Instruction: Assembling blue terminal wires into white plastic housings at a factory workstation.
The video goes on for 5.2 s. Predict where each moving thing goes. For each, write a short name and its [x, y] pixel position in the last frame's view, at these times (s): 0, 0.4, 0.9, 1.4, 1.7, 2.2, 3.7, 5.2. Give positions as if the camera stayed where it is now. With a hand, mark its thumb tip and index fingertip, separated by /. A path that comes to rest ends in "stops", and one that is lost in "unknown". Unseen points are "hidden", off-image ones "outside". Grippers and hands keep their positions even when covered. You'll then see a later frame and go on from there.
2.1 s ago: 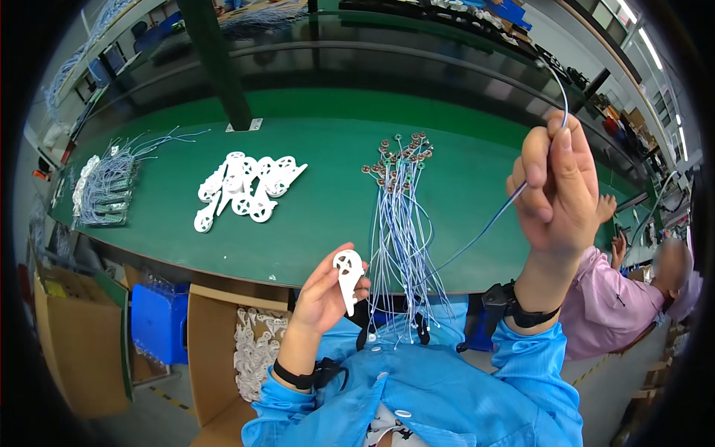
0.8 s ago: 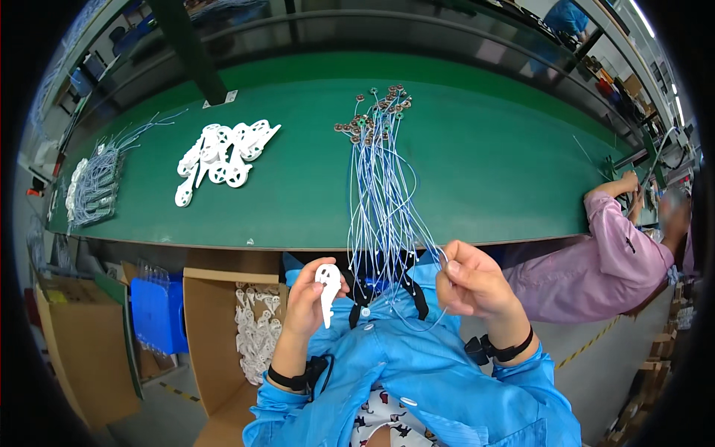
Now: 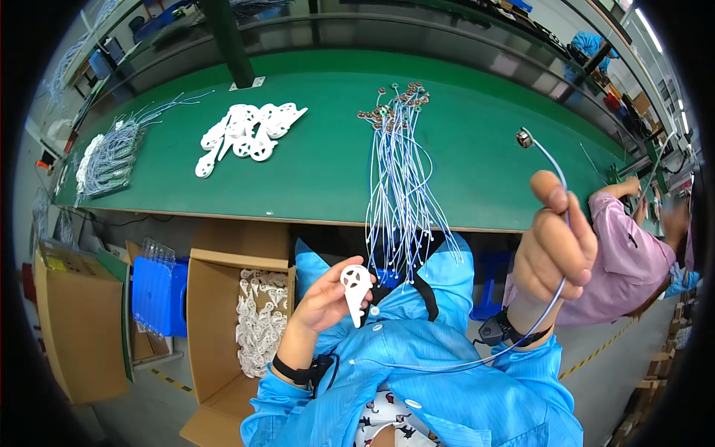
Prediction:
white plastic housing: [355, 289] [350, 300] [336, 285] [336, 275] [346, 277] [351, 278] [327, 270] [338, 253]
blue and white wire with round terminal: [538, 322] [501, 279] [480, 267] [473, 267] [462, 268] [453, 228] [445, 206] [396, 304]
left hand: [341, 286]/[358, 258] [333, 307]/[348, 263] [323, 295]/[327, 250] [322, 281]/[327, 241] [334, 283]/[332, 241] [337, 284]/[339, 245] [315, 277]/[311, 243] [328, 264]/[335, 229]
right hand: [570, 197]/[563, 195] [559, 176]/[548, 168] [561, 171]/[549, 163] [544, 172]/[530, 167] [530, 171]/[515, 164] [549, 166]/[537, 152] [538, 178]/[530, 165] [364, 304]/[364, 291]

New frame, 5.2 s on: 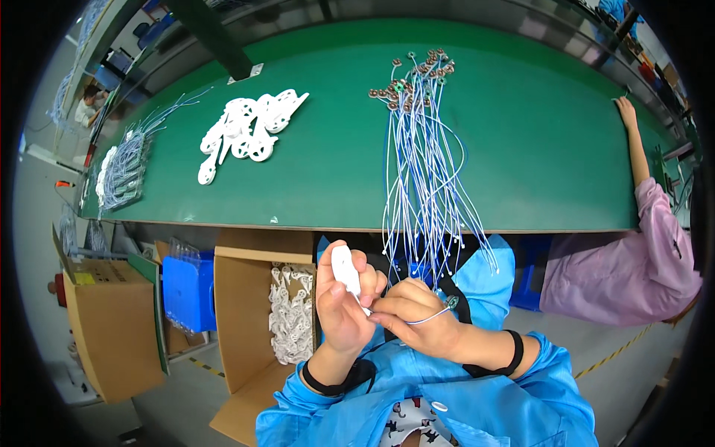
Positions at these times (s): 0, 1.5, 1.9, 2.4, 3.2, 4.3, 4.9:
white plastic housing: [346, 272] [285, 284] [294, 281] [303, 293] [316, 305] [337, 297] [337, 296]
blue and white wire with round terminal: [416, 323] [400, 244] [361, 301] [309, 301] [311, 303] [319, 281] [317, 282]
left hand: [334, 286]/[343, 241] [276, 287]/[291, 265] [287, 280]/[308, 260] [308, 292]/[318, 254] [347, 325]/[334, 273] [328, 298]/[354, 264] [328, 295]/[359, 267]
right hand: [380, 322]/[379, 309] [512, 210]/[494, 188] [488, 248]/[492, 206] [369, 299]/[368, 268] [357, 308]/[347, 294] [363, 296]/[352, 280] [368, 296]/[354, 280]

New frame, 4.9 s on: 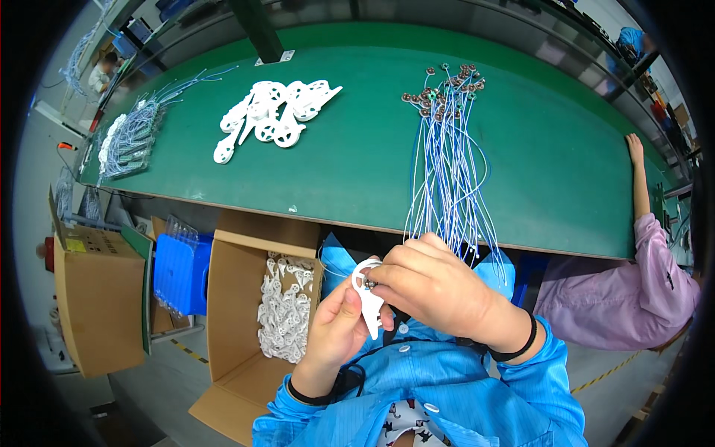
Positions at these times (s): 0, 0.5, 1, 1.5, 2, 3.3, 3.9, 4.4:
white plastic housing: [368, 294] [368, 300] [386, 269] [553, 62] [540, 52] [540, 52] [540, 52] hidden
blue and white wire with round terminal: [346, 277] [349, 279] [360, 240] [508, 49] [486, 25] [486, 25] [486, 25] hidden
white plastic housing: [287, 131] [287, 131] [287, 131] [287, 131] [289, 146] [358, 228] [486, 246] [518, 252]
blue and white wire with round terminal: hidden hidden hidden hidden hidden [541, 36] [671, 186] [550, 270]
left hand: [346, 293]/[377, 267] [352, 301]/[378, 271] [356, 266]/[380, 245] [303, 151]/[289, 131] [302, 159]/[281, 136] [372, 248]/[368, 210] [474, 256]/[495, 228] [511, 236]/[521, 247]
right hand: [388, 296]/[377, 279] [387, 303]/[385, 291] [388, 270]/[386, 252] [552, 66]/[556, 74] [499, 87]/[505, 92] unknown

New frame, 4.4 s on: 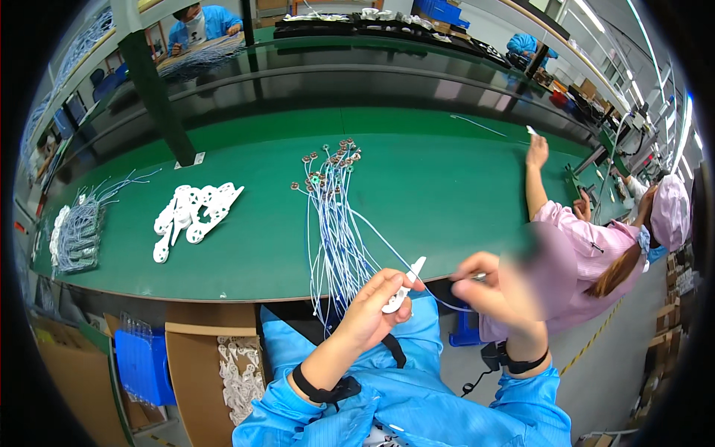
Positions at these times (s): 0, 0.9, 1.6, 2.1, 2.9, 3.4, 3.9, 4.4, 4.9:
white plastic housing: [403, 287] [336, 322] [306, 314] [277, 329] [237, 349] [235, 349] [274, 346] [281, 344] [292, 338]
blue and white wire with round terminal: [430, 293] [411, 347] hidden hidden hidden [262, 332] [253, 351] [259, 350] [262, 342]
left hand: [393, 277]/[405, 283] [313, 331]/[356, 302] [277, 310]/[318, 294] [205, 327]/[236, 299] [211, 339]/[234, 326] [210, 356]/[233, 329] [262, 375]/[274, 322] [271, 373]/[284, 322] [264, 337]/[300, 322]
right hand: [464, 283]/[458, 274] [385, 342]/[401, 352] [323, 321]/[315, 319] [246, 336]/[232, 315] [278, 330]/[261, 310] [342, 351]/[335, 326] [305, 360]/[302, 344] [301, 355]/[287, 341] [311, 350]/[290, 330]

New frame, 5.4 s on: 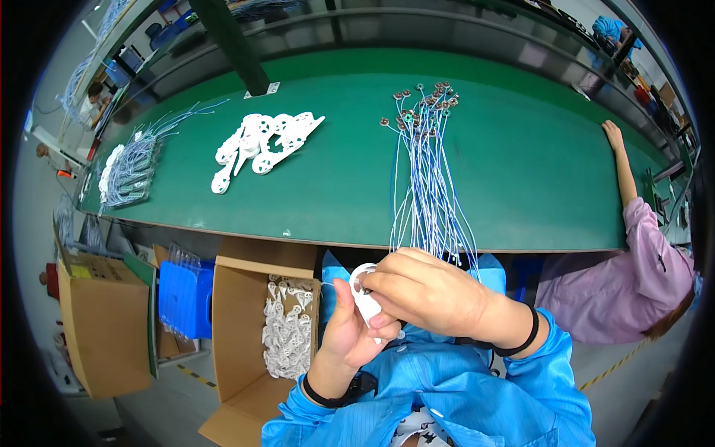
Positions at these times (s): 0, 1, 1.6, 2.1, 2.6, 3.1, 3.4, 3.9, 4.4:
white plastic housing: [365, 296] [372, 306] [374, 308] [367, 299] [370, 303] [372, 293] [370, 285] [384, 210] [527, 83]
blue and white wire with round terminal: [332, 285] hidden hidden hidden hidden hidden hidden [368, 212] [469, 69]
left hand: [330, 279]/[376, 272] [341, 285]/[382, 288] [346, 291]/[384, 290] [340, 282]/[380, 280] [342, 287]/[376, 285] [345, 278]/[373, 273] [342, 264]/[386, 265] [319, 248]/[403, 248] [336, 223]/[348, 218]
right hand: [382, 315]/[368, 283] [395, 305]/[383, 288] [399, 308]/[383, 293] [390, 298]/[376, 280] [390, 303]/[379, 290] [390, 291]/[382, 278] [398, 272]/[386, 252] [409, 160]/[393, 152] [535, 86]/[540, 88]

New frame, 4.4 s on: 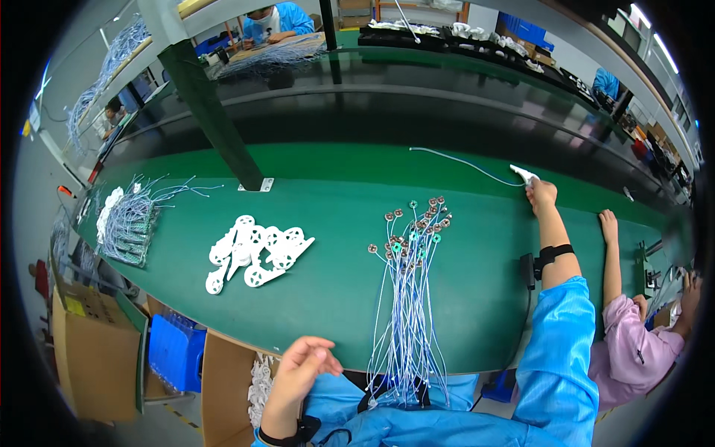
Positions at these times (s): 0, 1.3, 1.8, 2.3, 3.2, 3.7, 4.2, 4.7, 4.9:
white plastic housing: [524, 175] [557, 232] hidden hidden hidden hidden hidden hidden hidden
blue and white wire with round terminal: [467, 163] [484, 216] hidden hidden hidden hidden hidden hidden hidden
white plastic housing: [260, 275] [271, 283] [276, 287] [278, 278] [316, 356] [315, 356] [305, 351] [305, 354] [317, 371]
blue and white wire with round terminal: hidden [497, 126] [500, 323] [504, 353] [432, 331] [431, 329] [382, 433] outside [353, 406]
left hand: [321, 350]/[331, 344] [277, 295]/[273, 290] [288, 289]/[258, 274] [286, 289]/[265, 252] [336, 367]/[311, 329] [337, 365]/[307, 330] [324, 359]/[296, 328] [316, 360]/[292, 329] [329, 380]/[304, 344]
right hand: [533, 179]/[537, 180] [661, 139]/[654, 148] [613, 279]/[601, 301] [599, 313]/[594, 338] [571, 314]/[550, 335] [572, 328]/[551, 347] outside/[476, 440] outside/[453, 443] [411, 419]/[412, 411]

